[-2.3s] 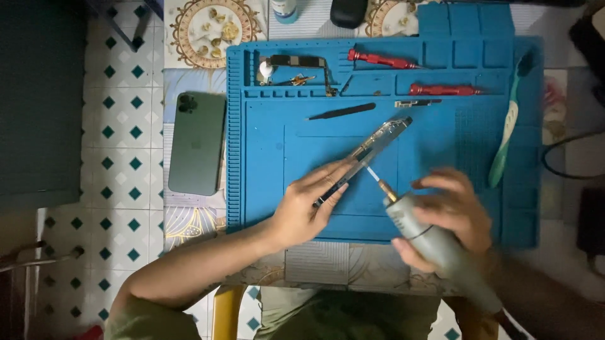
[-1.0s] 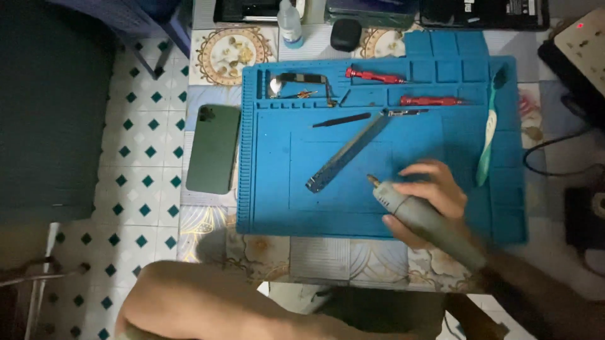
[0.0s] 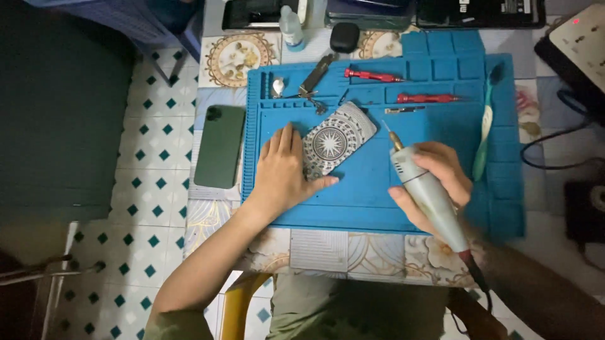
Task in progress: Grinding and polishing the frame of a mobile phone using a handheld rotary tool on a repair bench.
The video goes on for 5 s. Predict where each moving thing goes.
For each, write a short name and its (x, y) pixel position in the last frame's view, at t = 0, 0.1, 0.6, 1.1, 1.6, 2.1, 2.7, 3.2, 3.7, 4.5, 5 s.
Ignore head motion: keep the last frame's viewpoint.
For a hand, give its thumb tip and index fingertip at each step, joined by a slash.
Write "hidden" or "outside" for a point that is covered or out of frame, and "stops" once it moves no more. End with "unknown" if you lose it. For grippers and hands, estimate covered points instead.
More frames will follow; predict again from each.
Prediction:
phone housing with metal frame and patterned back: (333, 142) (333, 141) (350, 152) stops
grey handheld rotary tool: (428, 195) (427, 197) (435, 216) (411, 239) (408, 241) (404, 241) (400, 236) (403, 231) (398, 235) (399, 244) (404, 233)
left hand: (335, 184)/(297, 135) (333, 183)/(299, 140) (334, 171)/(326, 169) (331, 184)/(331, 176) (331, 183)/(333, 176) (333, 183)/(333, 176) (334, 182)/(332, 176) (335, 182)/(333, 176) (337, 172)/(337, 172) (334, 183)/(333, 177) (333, 181)/(333, 172)
right hand: (392, 186)/(414, 157) (389, 187)/(411, 158) (393, 206)/(431, 184) (372, 236)/(383, 218) (369, 234)/(377, 221) (367, 234)/(373, 219) (363, 225)/(371, 209) (366, 222)/(378, 208) (363, 227)/(365, 217) (363, 237)/(369, 220) (368, 224)/(379, 209)

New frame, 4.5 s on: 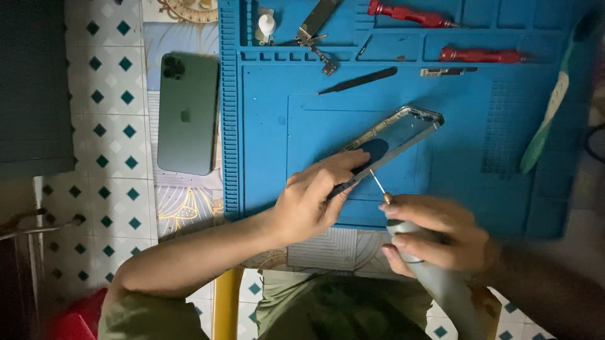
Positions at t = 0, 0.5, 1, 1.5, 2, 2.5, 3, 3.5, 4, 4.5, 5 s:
grey handheld rotary tool: (434, 272) (444, 261) (436, 269) (443, 261) (442, 267) (437, 268) (452, 254) (447, 260) (436, 269) (442, 263) (441, 264)
left hand: (352, 187)/(351, 178) (351, 186)/(352, 173) (353, 186)/(352, 177) (352, 183)/(351, 173) (355, 174)/(358, 176) (353, 173)/(356, 176) (350, 183)/(348, 170) (351, 184)/(350, 172) (355, 174)/(353, 177) stops
right hand: (383, 251)/(397, 240) (392, 238)/(412, 228) (382, 245)/(397, 233) (390, 235)/(408, 225) (394, 243)/(402, 237) (385, 244)/(393, 242) (400, 225)/(422, 213) (393, 233)/(416, 220) (384, 246)/(391, 244) (395, 234)/(402, 231) (390, 237)/(400, 233)

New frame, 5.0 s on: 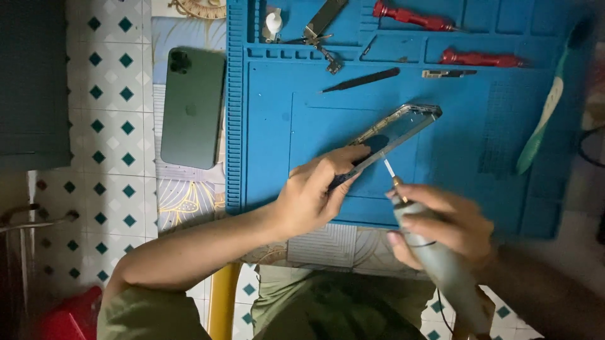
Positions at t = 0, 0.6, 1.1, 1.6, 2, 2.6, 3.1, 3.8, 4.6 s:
grey handheld rotary tool: (440, 258) (434, 259) (425, 269) (425, 268) (425, 267) (426, 262) (439, 246) stops
left hand: (357, 165)/(358, 168) (357, 168)/(355, 170) (357, 169)/(358, 171) (357, 168)/(356, 172) (356, 168)/(356, 172) (355, 166)/(354, 168) (355, 163)/(350, 166) (349, 175)/(347, 165) (351, 172)/(342, 169)
right hand: (390, 232)/(400, 228) (386, 238)/(393, 231) (375, 247)/(380, 243) (373, 243)/(380, 239) (375, 245)/(381, 243) (376, 236)/(385, 234) (391, 222)/(401, 215) (386, 222)/(406, 207) (386, 220)/(409, 208)

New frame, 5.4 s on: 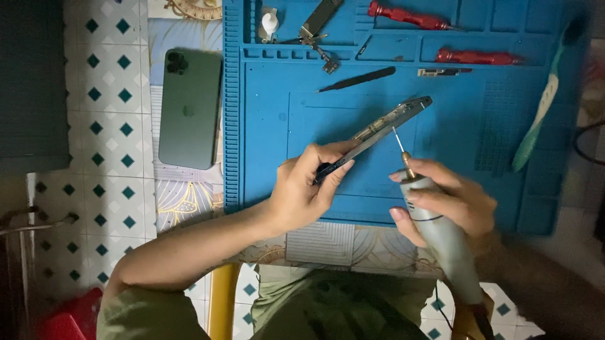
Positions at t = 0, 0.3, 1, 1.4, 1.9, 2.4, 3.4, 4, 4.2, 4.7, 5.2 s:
grey handheld rotary tool: (441, 233) (441, 234) (443, 236) (440, 236) (442, 242) (438, 245) (440, 241) (442, 240) (448, 250) (443, 239) (445, 238)
right hand: (390, 211)/(413, 199) (389, 215)/(408, 203) (393, 213)/(415, 201) (388, 214)/(399, 191) (391, 223)/(411, 208) (388, 224)/(407, 211) (391, 217)/(406, 209) (398, 218)/(411, 205) (400, 225)/(423, 216) (393, 215)/(415, 203) (394, 215)/(418, 202)

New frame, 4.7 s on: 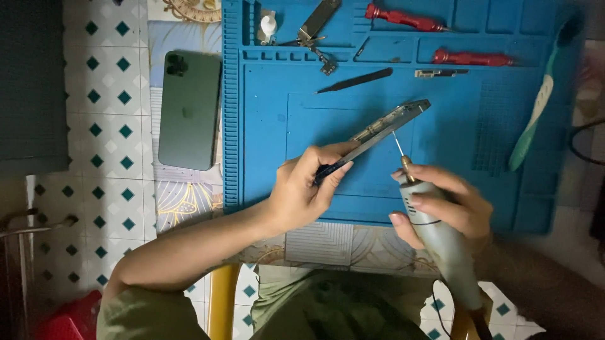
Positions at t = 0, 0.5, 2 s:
right hand: (391, 215)/(413, 202) (392, 215)/(416, 201) (383, 219)/(395, 213)

